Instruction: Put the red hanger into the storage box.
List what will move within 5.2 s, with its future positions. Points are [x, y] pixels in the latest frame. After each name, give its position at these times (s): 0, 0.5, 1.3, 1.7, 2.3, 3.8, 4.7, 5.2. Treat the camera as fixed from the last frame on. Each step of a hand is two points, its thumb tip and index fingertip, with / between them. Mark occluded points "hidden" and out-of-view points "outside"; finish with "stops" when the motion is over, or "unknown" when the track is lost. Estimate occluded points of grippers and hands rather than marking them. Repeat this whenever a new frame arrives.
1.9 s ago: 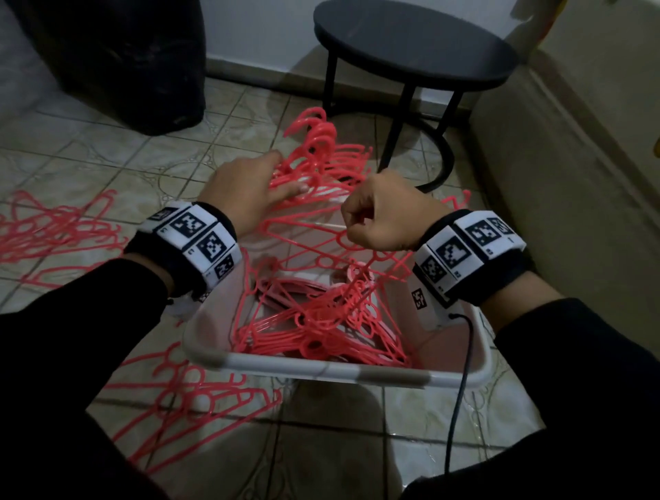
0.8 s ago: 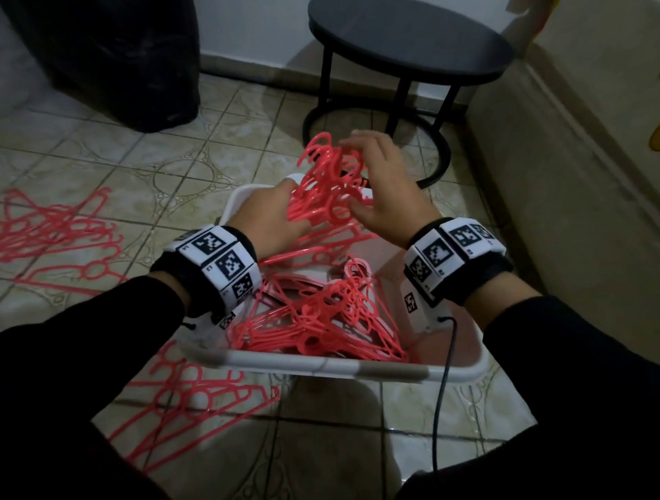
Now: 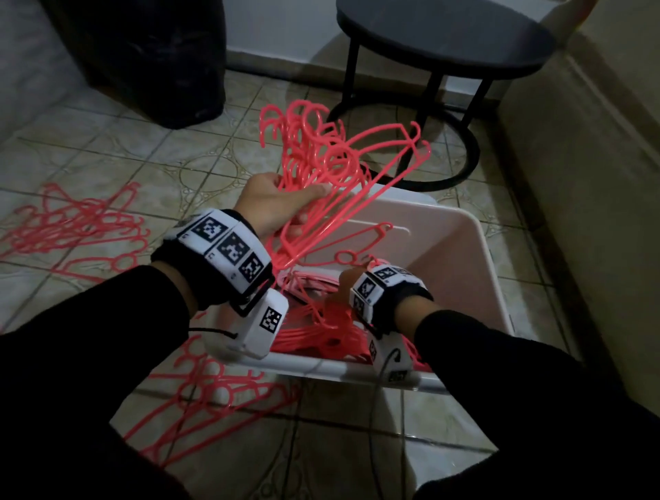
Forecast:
bunch of red hangers: [318, 177] [295, 166] [298, 165] [297, 164] [298, 165] [308, 185] [342, 202] [335, 193]
red plastic hanger: hidden [345, 269] [330, 269] [335, 244] [377, 223] [397, 236] [370, 216] hidden
left hand: [329, 186]/[310, 194] [304, 168]/[287, 178] [302, 168]/[284, 173] [302, 168]/[284, 171] [307, 168]/[286, 174] [316, 187]/[291, 198] [355, 210]/[331, 203] [336, 223]/[317, 198]
right hand: [334, 308]/[339, 293] [374, 268]/[381, 262] [344, 254]/[338, 260] [346, 224]/[349, 225] [420, 191]/[415, 196] [418, 232]/[433, 239] [392, 197]/[395, 201] [373, 183]/[381, 164]

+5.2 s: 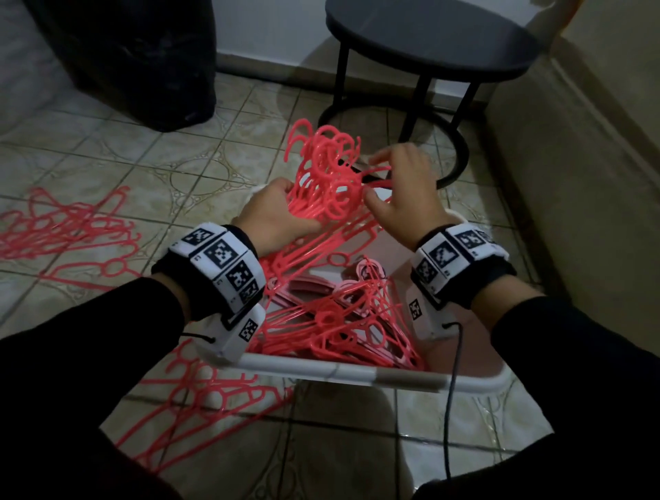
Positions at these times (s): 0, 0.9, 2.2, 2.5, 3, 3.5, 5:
bunch of red hangers: [325, 196] [315, 196] [308, 194] [312, 196] [315, 196] [308, 190] [328, 210]
red plastic hanger: hidden hidden [413, 288] [386, 282] [424, 278] [445, 269] hidden
left hand: [326, 225]/[307, 201] [315, 225]/[307, 215] [311, 215]/[288, 196] [316, 218]/[296, 202] [316, 216]/[291, 197] [311, 213]/[285, 195] [333, 228]/[317, 208]
right hand: [362, 186]/[371, 166] [304, 165]/[323, 122] [409, 226]/[412, 243] [402, 221]/[402, 231] [419, 239]/[410, 237] [438, 214]/[439, 223] [384, 231]/[384, 239]

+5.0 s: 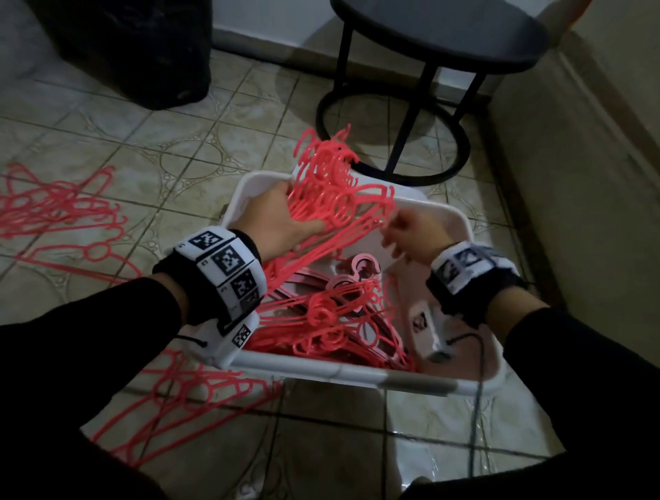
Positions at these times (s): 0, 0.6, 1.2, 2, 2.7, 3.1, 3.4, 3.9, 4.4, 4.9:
bunch of red hangers: [325, 201] [313, 191] [317, 189] [333, 216] [334, 239] [334, 241] [332, 241] [328, 233] [323, 231] [320, 234]
red plastic hanger: hidden hidden [332, 300] [332, 273] [342, 274] hidden hidden hidden hidden hidden
red plastic hanger: hidden hidden hidden hidden hidden hidden hidden [352, 303] [372, 304] [383, 297]
left hand: [329, 221]/[313, 199] [323, 212]/[293, 191] [320, 210]/[291, 187] [346, 244]/[316, 206] [331, 278]/[332, 237] [325, 277]/[325, 247] [326, 274]/[321, 239] [321, 266]/[316, 235] [313, 262]/[304, 231] [312, 267]/[300, 238]
right hand: [382, 226]/[382, 234] [368, 303]/[371, 302] [362, 286]/[353, 289] [360, 265]/[350, 266] [358, 256]/[361, 249] [383, 260]/[389, 250] [403, 323]/[397, 308] [380, 308]/[372, 309] [391, 301]/[384, 297] [397, 275]/[382, 275]

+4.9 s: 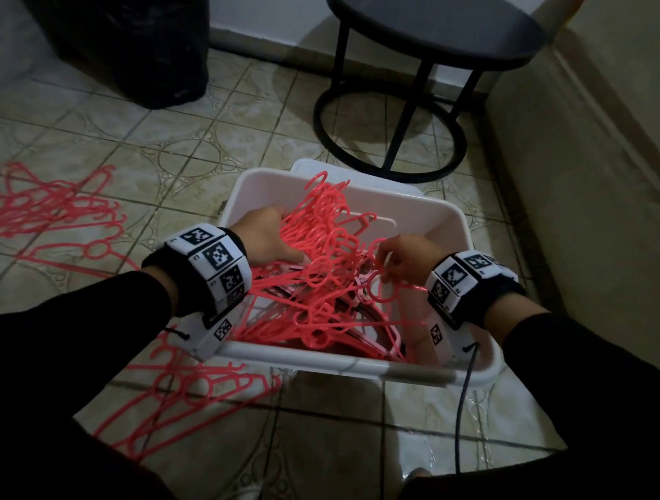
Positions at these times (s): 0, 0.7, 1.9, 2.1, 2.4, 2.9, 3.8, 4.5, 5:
bunch of red hangers: [317, 229] [313, 241] [314, 210] [311, 205] [319, 213] [318, 216] [317, 205] [301, 171] [301, 172]
red plastic hanger: [379, 291] [357, 269] [373, 252] [383, 263] [385, 270] [400, 252] [337, 224] hidden hidden
left hand: [309, 261]/[297, 233] [306, 269]/[296, 241] [314, 233]/[302, 221] [313, 230]/[304, 209] [322, 238]/[307, 218] [320, 243]/[305, 225] [322, 230]/[322, 206] [308, 195]/[284, 173] [308, 194]/[284, 172]
right hand: [393, 269]/[379, 269] [379, 243]/[365, 242] [378, 237]/[367, 236] [386, 243]/[371, 247] [386, 243]/[363, 244] [391, 242]/[373, 250] [337, 208]/[332, 200] [352, 310]/[333, 289] [356, 270]/[360, 282]

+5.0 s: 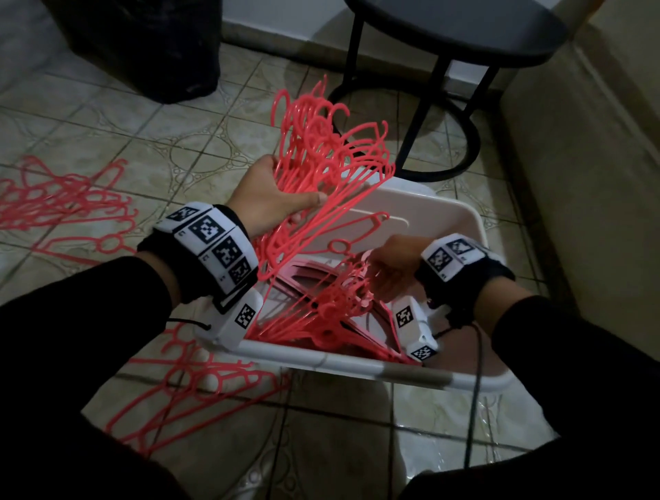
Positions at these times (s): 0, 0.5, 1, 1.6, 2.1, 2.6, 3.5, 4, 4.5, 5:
bunch of red hangers: [318, 170] [329, 173] [327, 174] [326, 175] [329, 175] [328, 174] [319, 173] [326, 175] stops
red plastic hanger: [338, 287] [351, 281] [354, 285] [365, 288] [367, 290] [361, 290] hidden hidden [333, 257] [342, 230]
left hand: [325, 193]/[300, 171] [335, 197]/[308, 171] [332, 196]/[308, 174] [331, 197]/[307, 175] [331, 201]/[309, 176] [334, 199]/[312, 175] [325, 195]/[300, 172] [333, 196]/[307, 175] stops
right hand: [370, 270]/[374, 283] [377, 300]/[386, 285] [372, 271]/[371, 272] [396, 264]/[392, 271] [396, 272]/[393, 278] [380, 266]/[373, 264] [354, 302]/[368, 302] [351, 320]/[352, 314] [359, 254]/[359, 255] [375, 227]/[377, 230]

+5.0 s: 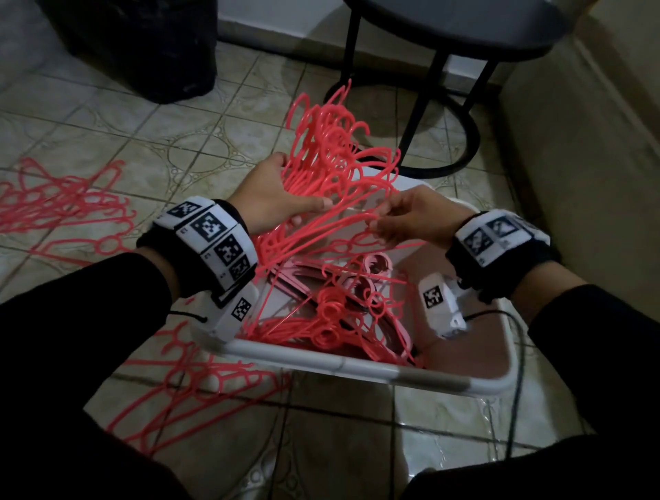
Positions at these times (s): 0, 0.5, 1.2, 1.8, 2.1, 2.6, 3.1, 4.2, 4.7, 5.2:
bunch of red hangers: [326, 173] [341, 199] [331, 187] [334, 190] [333, 189] [338, 188] [332, 189] [361, 201] [344, 188] [349, 200]
red plastic hanger: [340, 229] [356, 212] hidden hidden hidden hidden hidden hidden hidden hidden
red plastic hanger: hidden hidden [340, 279] [333, 283] [360, 277] [372, 275] [426, 199] hidden hidden hidden
left hand: [332, 199]/[308, 171] [349, 225]/[334, 192] [334, 214]/[309, 185] [333, 217]/[311, 187] [342, 212]/[315, 183] [338, 216]/[317, 186] [338, 219]/[314, 186] [364, 248]/[349, 193] [356, 223]/[323, 184] [355, 247]/[340, 197]
right hand: [374, 225]/[375, 228] [382, 171]/[378, 181] [340, 331]/[378, 331] [356, 289]/[340, 267] [376, 255]/[371, 253] [381, 251]/[374, 252] [480, 172]/[478, 155] [396, 220]/[390, 206] [369, 183]/[368, 212] [372, 177]/[368, 200]

